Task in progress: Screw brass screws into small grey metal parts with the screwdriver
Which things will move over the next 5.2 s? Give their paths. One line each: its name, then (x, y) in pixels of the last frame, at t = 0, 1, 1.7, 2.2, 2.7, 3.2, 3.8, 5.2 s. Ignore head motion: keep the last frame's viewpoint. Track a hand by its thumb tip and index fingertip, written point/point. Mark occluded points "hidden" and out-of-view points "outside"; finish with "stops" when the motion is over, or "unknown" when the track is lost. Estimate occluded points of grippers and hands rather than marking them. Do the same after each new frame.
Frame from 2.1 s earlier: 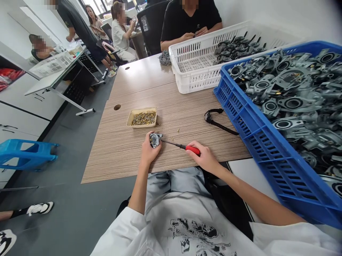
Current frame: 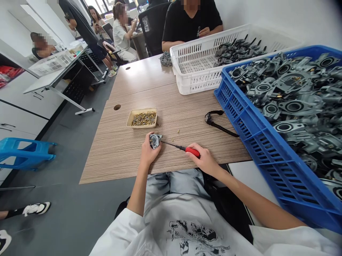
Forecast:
small grey metal part: (154, 141) (155, 141) (154, 141) (155, 141) (154, 141) (155, 141) (155, 141) (168, 129)
red-handled screwdriver: (182, 148) (182, 148) (182, 148) (182, 148) (182, 148) (182, 148) (182, 148) (195, 140)
left hand: (160, 143)/(155, 133) (159, 143)/(155, 133) (160, 143)/(155, 133) (160, 143)/(155, 133) (160, 143)/(155, 133) (160, 143)/(155, 133) (160, 143)/(155, 133) (171, 132)/(169, 122)
right hand: (187, 152)/(188, 152) (187, 152)/(188, 152) (187, 152)/(188, 152) (187, 152)/(188, 152) (187, 152)/(188, 152) (187, 152)/(188, 152) (188, 152)/(188, 152) (199, 143)/(199, 141)

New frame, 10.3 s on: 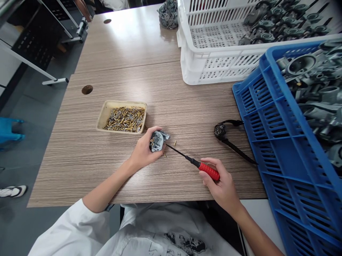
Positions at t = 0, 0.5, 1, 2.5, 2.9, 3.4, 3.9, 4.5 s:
red-handled screwdriver: (195, 162) (195, 162) (196, 159) (191, 156) (194, 157) (193, 155) stops
right hand: (201, 169)/(201, 162) (201, 170)/(202, 164) (202, 165)/(206, 167) (197, 164)/(205, 165) stops

